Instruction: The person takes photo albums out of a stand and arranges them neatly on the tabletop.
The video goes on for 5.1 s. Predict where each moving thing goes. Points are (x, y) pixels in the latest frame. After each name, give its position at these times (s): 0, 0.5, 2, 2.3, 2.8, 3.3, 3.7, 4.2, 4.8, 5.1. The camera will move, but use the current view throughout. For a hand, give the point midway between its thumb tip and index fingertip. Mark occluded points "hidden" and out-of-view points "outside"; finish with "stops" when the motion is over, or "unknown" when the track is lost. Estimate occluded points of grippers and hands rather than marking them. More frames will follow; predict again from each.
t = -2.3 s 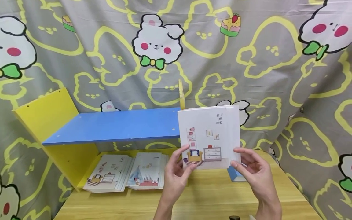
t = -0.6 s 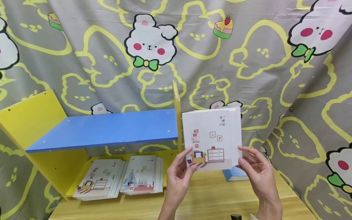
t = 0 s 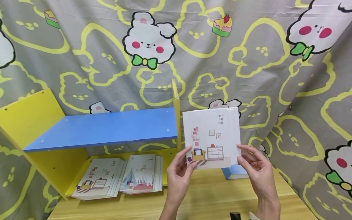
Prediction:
white photo album with armchair and dresser cover: (212, 138) (212, 139) (209, 143) (209, 143) (209, 143) (210, 145) (209, 147) (208, 149) stops
right hand: (240, 153) (239, 153) (234, 154) (233, 154) (233, 154) (232, 155) (231, 156) (228, 158) stops

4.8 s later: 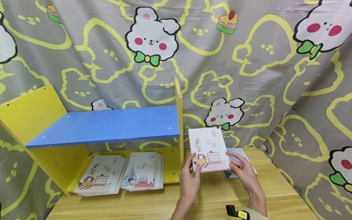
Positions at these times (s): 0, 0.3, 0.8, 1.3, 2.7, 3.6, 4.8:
white photo album with armchair and dresser cover: (209, 150) (209, 150) (208, 152) (207, 153) (205, 158) (205, 161) (205, 164)
left hand: (199, 160) (199, 161) (198, 162) (197, 162) (194, 166) (194, 168) (194, 170)
right hand: (229, 158) (229, 159) (227, 160) (226, 162) (224, 165) (223, 168) (223, 170)

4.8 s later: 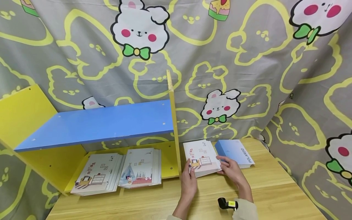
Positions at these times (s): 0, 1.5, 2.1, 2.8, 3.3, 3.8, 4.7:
left hand: (191, 165) (190, 167) (190, 167) (192, 168) (192, 173) (193, 180) (182, 181)
right hand: (220, 163) (219, 164) (219, 164) (217, 164) (218, 159) (213, 160) (206, 161)

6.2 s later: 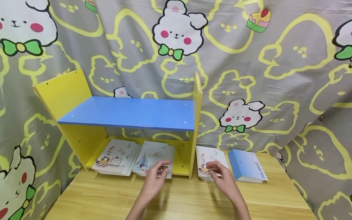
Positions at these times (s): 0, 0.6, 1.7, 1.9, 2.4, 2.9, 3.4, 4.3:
left hand: (170, 167) (157, 165) (138, 163) (137, 163) (136, 165) (136, 166) (138, 165) (141, 163)
right hand: (208, 170) (201, 169) (183, 171) (179, 171) (179, 171) (175, 172) (174, 170) (170, 170)

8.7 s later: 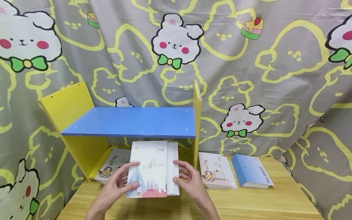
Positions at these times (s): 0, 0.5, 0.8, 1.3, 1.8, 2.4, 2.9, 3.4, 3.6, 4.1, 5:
white photo album with blue tent cover: (153, 169) (153, 169) (152, 170) (152, 169) (154, 167) (156, 165) (160, 163) (161, 163) (163, 162) (164, 161) (169, 160)
left hand: (137, 174) (135, 177) (133, 177) (133, 178) (134, 175) (135, 172) (139, 170) (141, 171) (141, 170) (143, 169) (149, 168)
right hand: (173, 172) (173, 172) (173, 173) (174, 172) (177, 171) (180, 169) (185, 168) (188, 168) (188, 167) (189, 165) (195, 166)

